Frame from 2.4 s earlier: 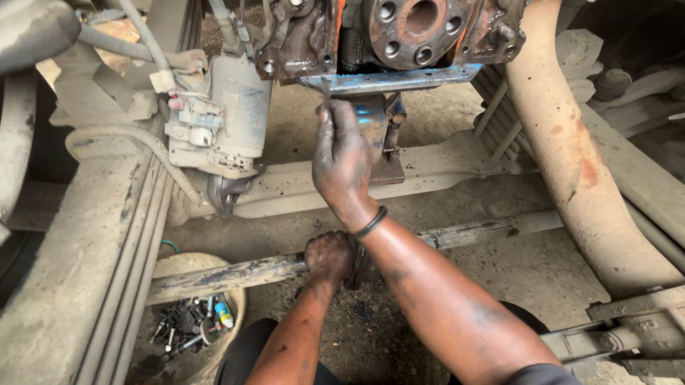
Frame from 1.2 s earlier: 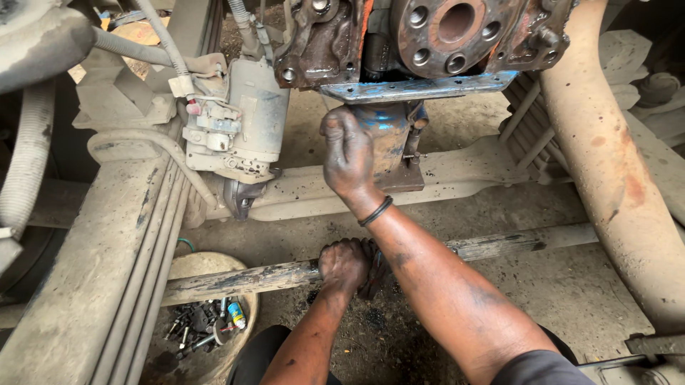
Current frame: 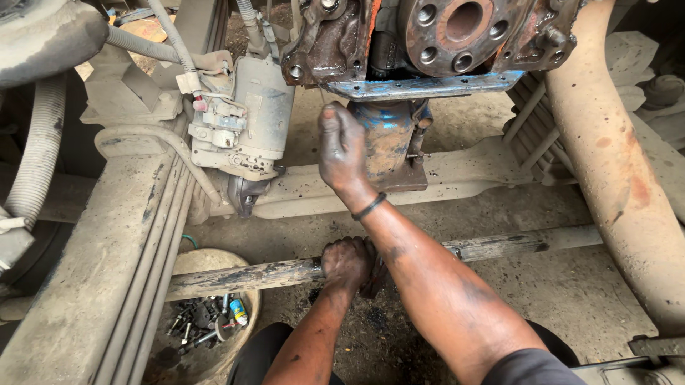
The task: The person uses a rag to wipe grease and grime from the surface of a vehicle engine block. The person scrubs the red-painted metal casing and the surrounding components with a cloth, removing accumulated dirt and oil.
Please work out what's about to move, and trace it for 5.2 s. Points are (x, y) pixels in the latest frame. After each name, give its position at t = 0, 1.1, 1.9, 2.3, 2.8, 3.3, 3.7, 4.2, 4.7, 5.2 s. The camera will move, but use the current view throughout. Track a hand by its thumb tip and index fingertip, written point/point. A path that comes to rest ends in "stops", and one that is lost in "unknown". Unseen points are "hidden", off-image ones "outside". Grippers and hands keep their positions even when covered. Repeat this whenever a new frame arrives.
greasy red-dotted rag: (375, 272) (378, 267) (379, 246) (386, 242) (386, 243) (389, 245) (384, 248) (382, 248) (393, 272) (400, 267)
thin metal scraper blade: (321, 96) hidden (384, 226) hidden hidden hidden hidden hidden (420, 229) (588, 28)
left hand: (368, 253)/(355, 258) (364, 251)/(356, 250) (391, 258)/(369, 225) (385, 259)/(362, 248) (389, 258)/(368, 238) (390, 256)/(369, 241) (393, 258)/(371, 243) (391, 260)/(369, 244) (397, 285)/(377, 267) (402, 280)/(376, 258)
right hand: (327, 111)/(324, 135) (345, 115)/(345, 139) (394, 230)/(399, 236) (409, 240)/(429, 249) (404, 219)/(405, 218) (414, 227)/(416, 225) (408, 234)/(404, 231) (388, 247)/(390, 244) (425, 235)/(429, 224) (597, 57)/(585, 74)

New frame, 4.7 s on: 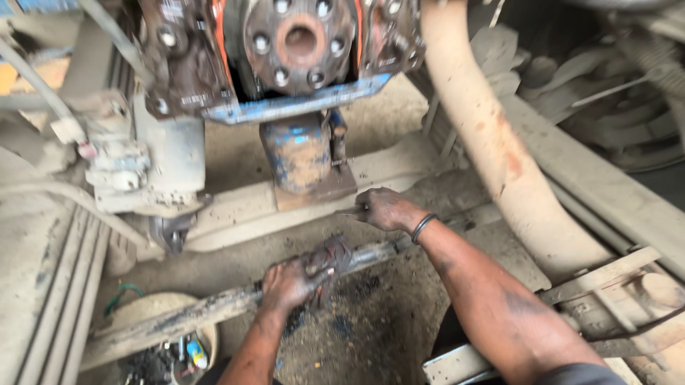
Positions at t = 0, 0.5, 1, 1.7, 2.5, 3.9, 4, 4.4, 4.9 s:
greasy red-dotted rag: (330, 258) (338, 251) (339, 245) (336, 243) stops
thin metal scraper blade: (349, 212) (436, 6) (435, 19) (438, 3) outside outside outside stops
left hand: (333, 270)/(315, 255) (339, 264)/(315, 246) (340, 257)/(317, 242) (336, 254)/(313, 242) stops
right hand: (353, 218)/(358, 206) (448, 34)/(442, 51) (439, 46)/(430, 64) (440, 29)/(429, 54) (441, 2)/(437, 29) outside/(438, 1) outside (507, 25)/(501, 6) outside

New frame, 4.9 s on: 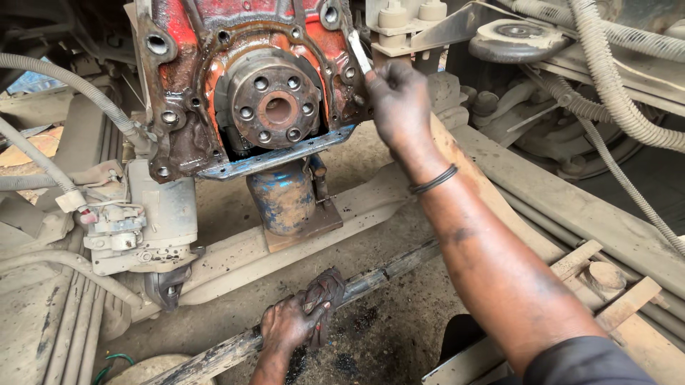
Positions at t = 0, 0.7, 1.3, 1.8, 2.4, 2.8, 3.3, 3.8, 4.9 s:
greasy red-dotted rag: (325, 294) (328, 294) (325, 295) (324, 294) (324, 296) (322, 294) (323, 294) (327, 295) (315, 308)
thin metal scraper blade: (360, 52) (356, 35) (346, 31) (343, 29) outside (337, 2) outside outside outside
left hand: (326, 306)/(303, 298) (327, 307)/(303, 300) (325, 306)/(302, 297) (327, 306)/(302, 297) (327, 308)/(304, 305) (325, 306)/(301, 302) (326, 305)/(304, 297) (330, 282)/(305, 259) (324, 102)/(308, 63)
right hand: (369, 74)/(373, 87) (361, 56)/(363, 70) (352, 51)/(358, 73) (350, 48)/(352, 67) (346, 21)/(349, 40) (350, 24)/(354, 43) (339, 10)/(340, 24) outside/(339, 4) outside

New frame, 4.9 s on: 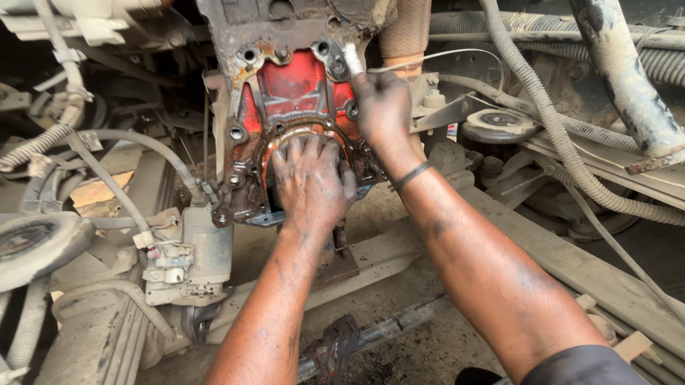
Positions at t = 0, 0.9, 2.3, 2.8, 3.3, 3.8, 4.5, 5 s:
greasy red-dotted rag: (335, 344) (335, 344) (332, 281) (335, 289) (356, 300) (362, 299) (346, 285) (307, 214)
thin metal scraper blade: (352, 60) (306, 34) (345, 210) hidden hidden hidden hidden hidden
left hand: (344, 172)/(333, 145) (349, 171)/(334, 148) (325, 283)/(317, 278) (311, 273)/(314, 273) (334, 292)/(330, 282) (312, 299)/(310, 296) (259, 255)/(252, 254) (224, 156)/(212, 142)
right hand: (357, 75)/(358, 85) (317, 45)/(326, 48) (344, 224)/(352, 223) (344, 287)/(353, 267) (366, 280)/(362, 276) (415, 253)/(409, 249) (427, 224)/(426, 220) (371, 125)/(373, 113)

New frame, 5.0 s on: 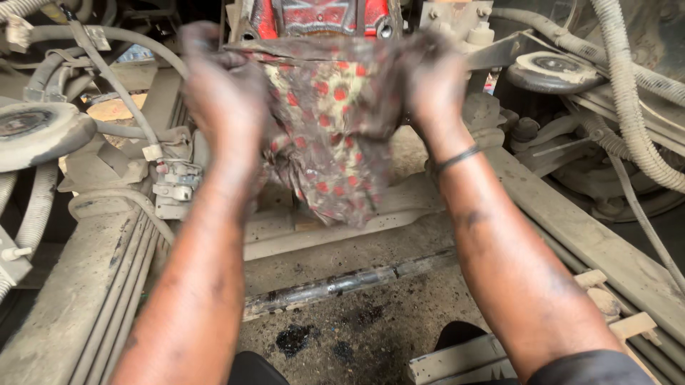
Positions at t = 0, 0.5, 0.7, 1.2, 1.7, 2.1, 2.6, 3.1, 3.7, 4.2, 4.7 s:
greasy red-dotted rag: (326, 123) (345, 138) (340, 145) (343, 132) (338, 124) (352, 134) (343, 135) stops
thin metal scraper blade: hidden hidden hidden (394, 64) (412, 104) (392, 63) outside outside hidden hidden hidden
left hand: (243, 60)/(230, 42) (344, 110)/(314, 57) (332, 112)/(316, 59) (317, 97)/(293, 99) (344, 144)/(287, 108) (334, 130)/(290, 95) (328, 150)/(287, 106) (324, 162)/(289, 120) stops
right hand: (409, 47)/(414, 32) (405, 75)/(407, 67) (354, 65)/(345, 44) (368, 69)/(354, 52) (385, 110)/(374, 91) (394, 84)/(409, 89) outside outside outside outside outside

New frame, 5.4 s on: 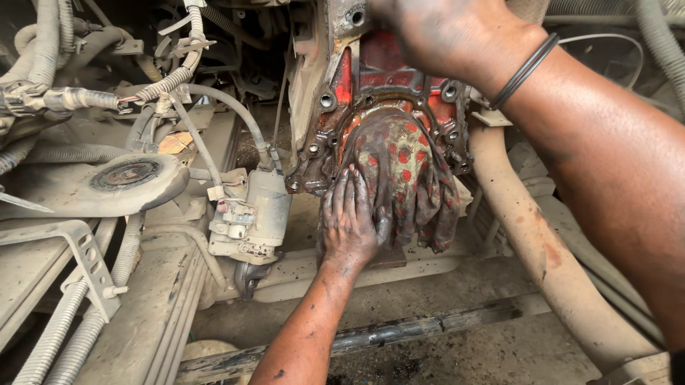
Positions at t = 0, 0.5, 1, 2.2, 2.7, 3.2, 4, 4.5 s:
thin metal scraper blade: hidden hidden hidden hidden hidden (370, 35) (362, 44) (351, 66)
right hand: (390, 25)/(387, 12) (374, 38)/(375, 30) unknown

